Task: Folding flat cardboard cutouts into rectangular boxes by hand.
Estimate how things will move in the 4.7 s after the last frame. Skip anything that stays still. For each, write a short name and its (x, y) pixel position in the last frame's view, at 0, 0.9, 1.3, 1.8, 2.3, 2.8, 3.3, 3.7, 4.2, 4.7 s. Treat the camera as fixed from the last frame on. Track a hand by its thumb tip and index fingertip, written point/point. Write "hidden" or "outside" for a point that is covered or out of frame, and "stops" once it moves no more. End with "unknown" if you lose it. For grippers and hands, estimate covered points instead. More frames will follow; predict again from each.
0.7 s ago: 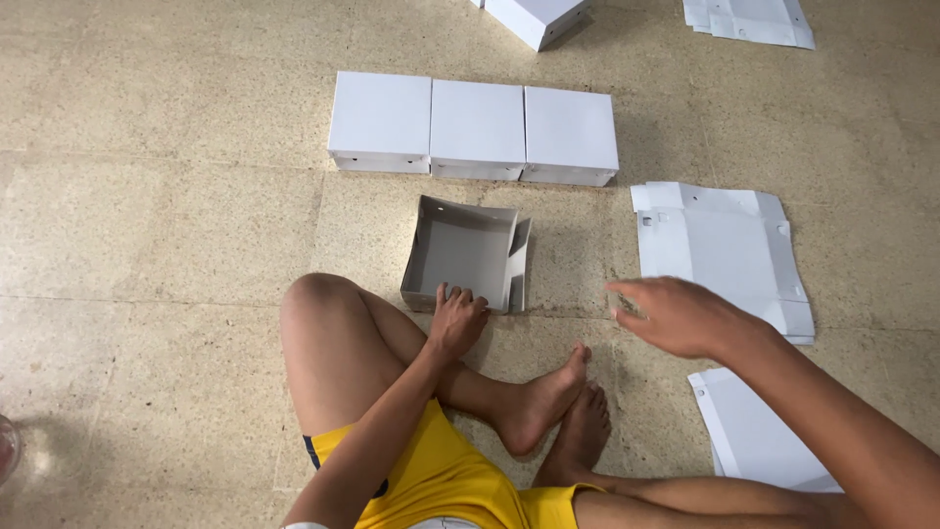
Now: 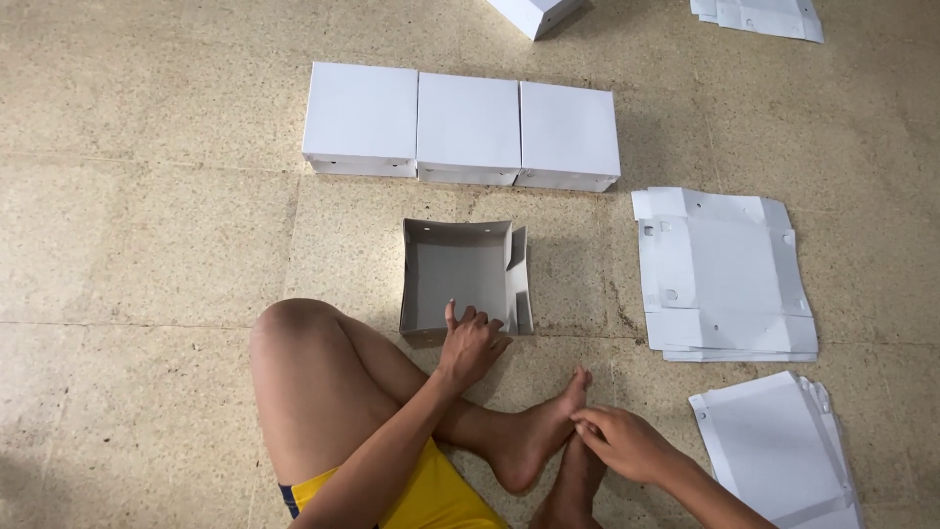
open cardboard box with gray interior: (463, 279) (457, 286) (451, 281) (441, 281) (441, 277) (439, 277) (433, 274) (431, 274) (454, 288) (447, 294)
left hand: (506, 341)/(496, 329) (502, 343)/(494, 332) (502, 336)/(491, 329) (488, 341)/(486, 330) (488, 340)/(485, 330) (486, 331)/(490, 328) (488, 331)/(488, 316) (489, 324)/(483, 319) (488, 352)/(479, 354) (491, 346)/(510, 316)
right hand: (577, 430)/(570, 422) (520, 324)/(514, 330) (502, 322)/(502, 343) (500, 320)/(505, 344) (495, 321)/(489, 328) (497, 326)/(494, 331) (488, 341)/(483, 315) (481, 344)/(472, 322) (507, 335)/(516, 314) (527, 328)/(528, 312)

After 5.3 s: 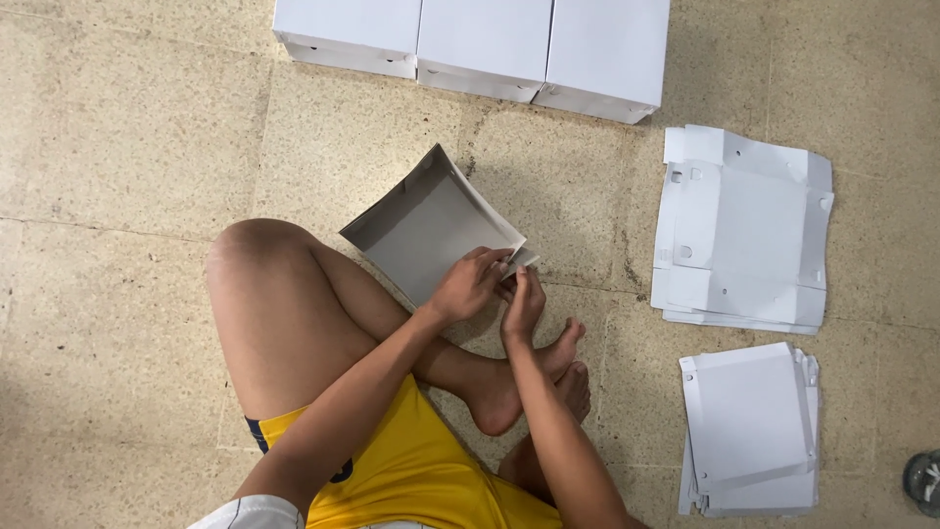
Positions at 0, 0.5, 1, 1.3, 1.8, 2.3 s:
right hand: (523, 268)/(513, 262) (520, 257)/(517, 256) (519, 260)/(518, 259) (520, 262)/(519, 273) (519, 267)/(517, 281) (513, 257)/(519, 246)

